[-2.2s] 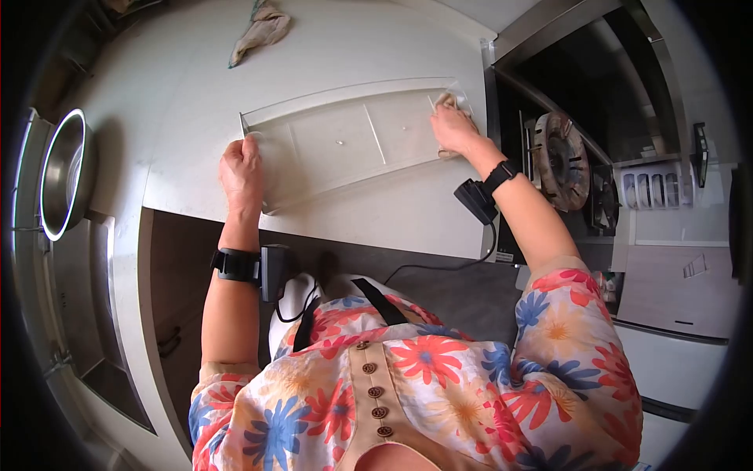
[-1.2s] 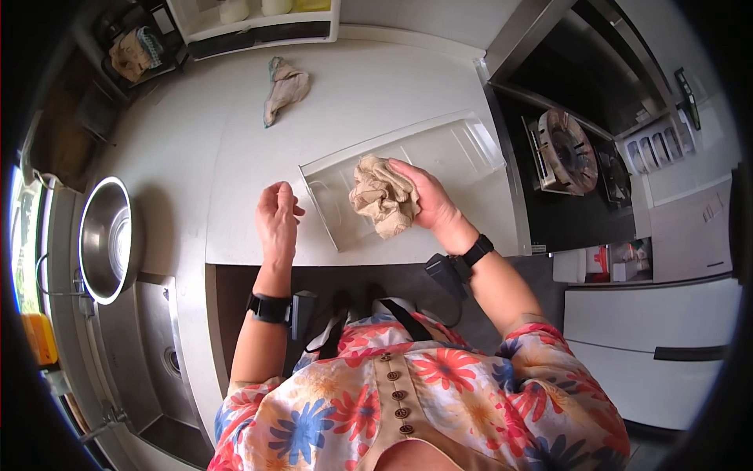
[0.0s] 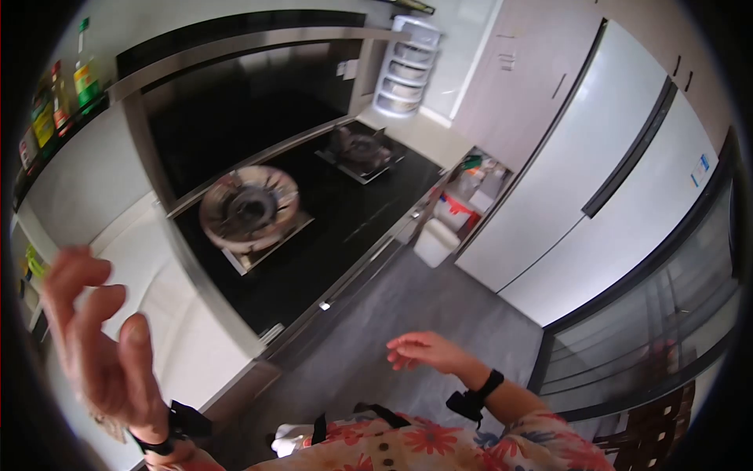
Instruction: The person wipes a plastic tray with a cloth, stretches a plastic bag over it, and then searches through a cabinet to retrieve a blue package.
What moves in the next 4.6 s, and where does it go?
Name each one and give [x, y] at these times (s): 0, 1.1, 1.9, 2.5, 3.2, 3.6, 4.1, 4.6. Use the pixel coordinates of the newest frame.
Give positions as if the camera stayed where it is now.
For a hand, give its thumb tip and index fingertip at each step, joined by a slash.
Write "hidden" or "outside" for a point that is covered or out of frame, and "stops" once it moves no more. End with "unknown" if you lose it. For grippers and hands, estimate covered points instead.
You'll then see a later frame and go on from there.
small clear plastic bag: hidden hidden hidden [443, 81] [403, 190] [438, 87] [432, 36] [417, 35]
left hand: [132, 316]/[112, 295] [429, 75]/[422, 35] [429, 121]/[425, 117] [422, 137]/[416, 129] [403, 197]/[403, 197] [422, 173]/[412, 169] [432, 163]/[426, 163] [435, 167]/[430, 168]
right hand: [399, 349]/[388, 348] [479, 118]/[476, 121] [426, 40]/[425, 39] [456, 76]/[451, 74] [423, 187]/[403, 183] [449, 92]/[447, 95] [432, 43]/[434, 41] [428, 42]/[427, 33]

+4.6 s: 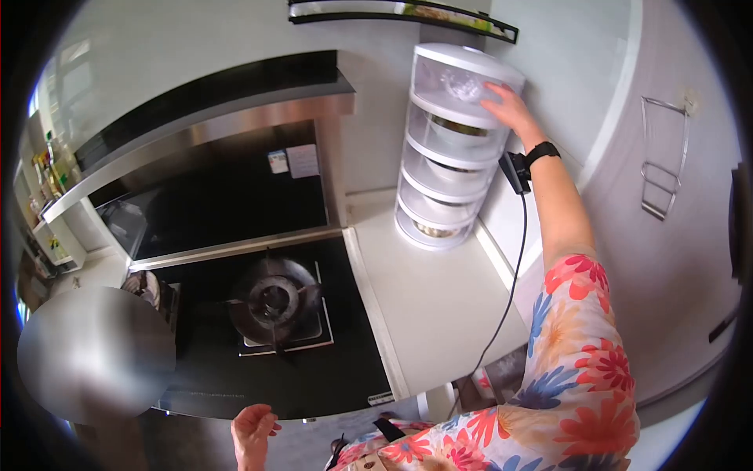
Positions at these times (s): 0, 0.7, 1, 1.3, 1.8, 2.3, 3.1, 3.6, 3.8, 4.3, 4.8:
large clear plastic bag: [513, 365] [513, 365] [513, 365] [514, 363] [462, 394] outside outside [124, 468] hidden hidden [75, 395]
left hand: [270, 416]/[269, 410] [281, 437]/[285, 433] [314, 446]/[318, 443] [353, 455]/[355, 452] [368, 470]/[369, 467] outside outside unknown
right hand: [483, 103]/[488, 82] [508, 335]/[505, 335] [490, 400]/[490, 398] [504, 372]/[506, 366] [457, 408]/[459, 397] outside [162, 448]/[161, 446] [111, 449]/[112, 449] unknown

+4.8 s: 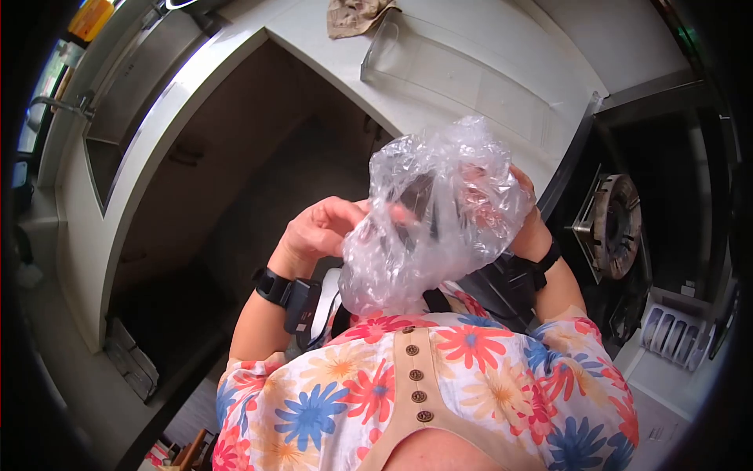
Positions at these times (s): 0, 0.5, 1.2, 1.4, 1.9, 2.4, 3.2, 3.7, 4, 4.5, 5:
clear plastic tray: [465, 85] [465, 85] [465, 85] [465, 85] [465, 85] [465, 85] [455, 132] [450, 129] [451, 129] [452, 133] [466, 98]
large clear plastic bag: [429, 212] [454, 106] [473, 67] [482, 71] [482, 66] [479, 77] [473, 112] [461, 105] [465, 104] [472, 108] [476, 89]
left hand: [342, 255]/[368, 236] [301, 73]/[313, 61] [372, 16]/[372, 16] [382, 20]/[381, 22] [383, 10]/[384, 18] [360, 33]/[363, 40] [344, 84]/[349, 89] [341, 71]/[340, 73] [353, 66]/[346, 68] [354, 64]/[349, 64] [382, 34]/[420, 11]
right hand: [488, 189]/[469, 167] [582, 179]/[573, 164] [586, 142]/[585, 140] [572, 122]/[570, 122] [562, 102]/[559, 101] [556, 133]/[555, 133] [547, 191]/[545, 193] [546, 207]/[550, 202] [549, 223]/[547, 218] [544, 239]/[535, 229] [542, 223]/[536, 225]

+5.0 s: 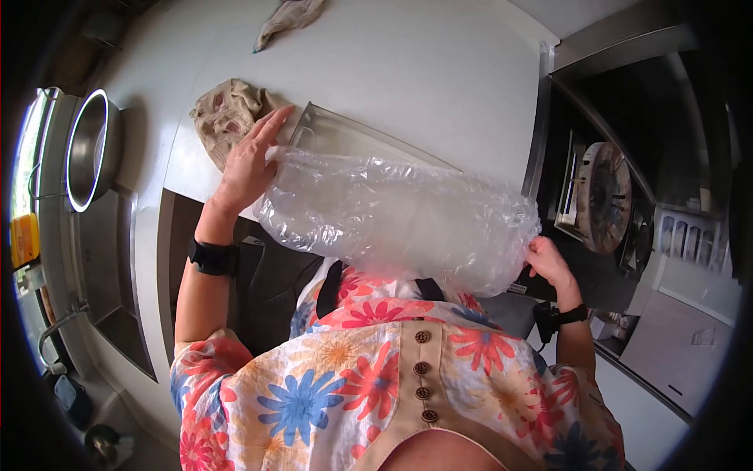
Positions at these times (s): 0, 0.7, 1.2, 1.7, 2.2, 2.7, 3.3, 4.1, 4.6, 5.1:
large clear plastic bag: [398, 220] [379, 212] [381, 191] [387, 191] [386, 196] [384, 205] [377, 199] [516, 180] [602, 172] [565, 147]
left hand: [269, 163]/[290, 108] [277, 148]/[312, 91] [299, 108]/[312, 99] [279, 130]/[282, 117] [275, 166]/[285, 146] [288, 184]/[297, 169] [269, 156]/[268, 152] [470, 171]/[503, 133] [574, 215]/[602, 186] [520, 135]/[536, 73]
right hand: [519, 250]/[514, 251] [400, 171]/[381, 124] [396, 121]/[392, 124] [431, 136]/[437, 132] [405, 152]/[405, 134] [419, 174]/[419, 150] [421, 157]/[420, 145] [503, 256]/[501, 247] [593, 201]/[609, 186] [602, 165]/[591, 152]

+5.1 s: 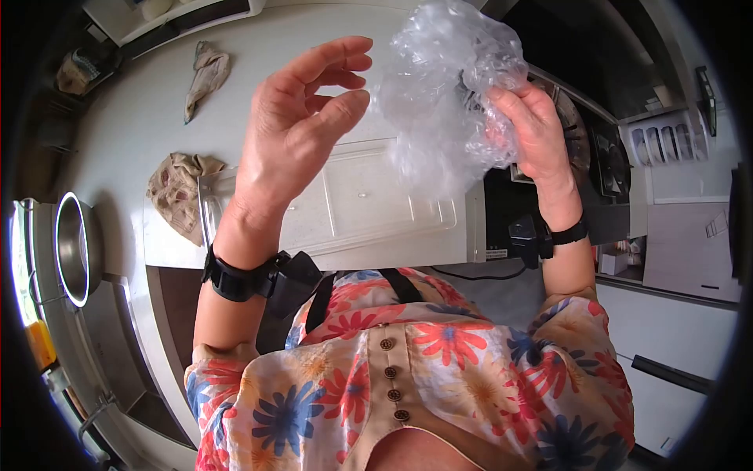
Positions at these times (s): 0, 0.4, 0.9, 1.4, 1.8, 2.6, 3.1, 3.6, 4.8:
large clear plastic bag: [449, 94] [388, 173] [372, 213] [316, 204] [309, 216] [279, 245] [288, 237] [307, 238] [317, 251]
left hand: [369, 102]/[366, 43] [327, 134]/[297, 52] [300, 174]/[302, 114] [274, 172]/[289, 167] [248, 188]/[269, 175] [200, 222]/[213, 209] [189, 225]/[199, 225] [215, 262]/[213, 245] [194, 270]/[189, 245]
right hand: [495, 92]/[480, 86] [390, 147]/[382, 152] [365, 137]/[351, 164] [397, 129]/[389, 124] [349, 198]/[331, 189] [381, 146]/[370, 144] [383, 203]/[364, 193] [436, 179]/[431, 175] [471, 191]/[471, 190]

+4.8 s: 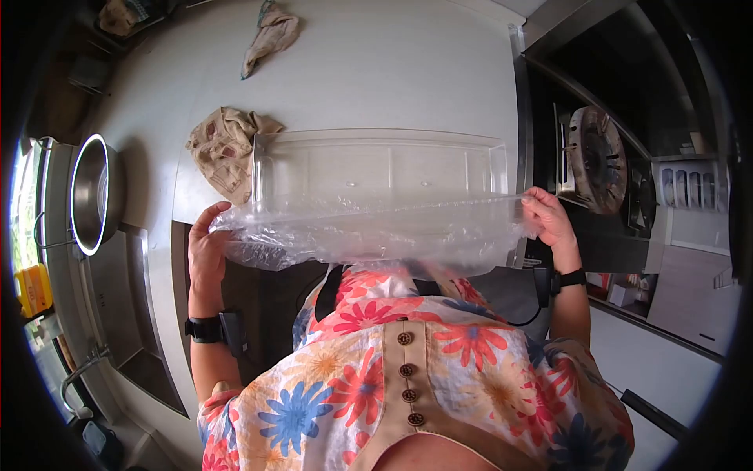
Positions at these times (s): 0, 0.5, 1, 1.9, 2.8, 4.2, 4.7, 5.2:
clear plastic tray: [382, 188] [382, 188] [385, 196] [388, 221] [388, 224] [391, 208] [394, 210] [392, 200]
large clear plastic bag: [374, 232] [378, 196] [377, 180] [380, 198] [386, 215] [392, 214] [401, 215] [409, 206]
left hand: [231, 232]/[229, 205] [241, 203]/[247, 175] [247, 171]/[260, 133] [253, 186]/[260, 172] [247, 225]/[255, 203] [262, 236]/[273, 228] [262, 239]/[272, 236] [281, 253]/[284, 229]
right hand: [524, 199]/[524, 198] [509, 152]/[504, 151] [497, 146]/[494, 150] [500, 167]/[498, 168] [523, 190]/[511, 187] [475, 242]/[473, 234] [508, 266]/[503, 253] [485, 265]/[474, 244]

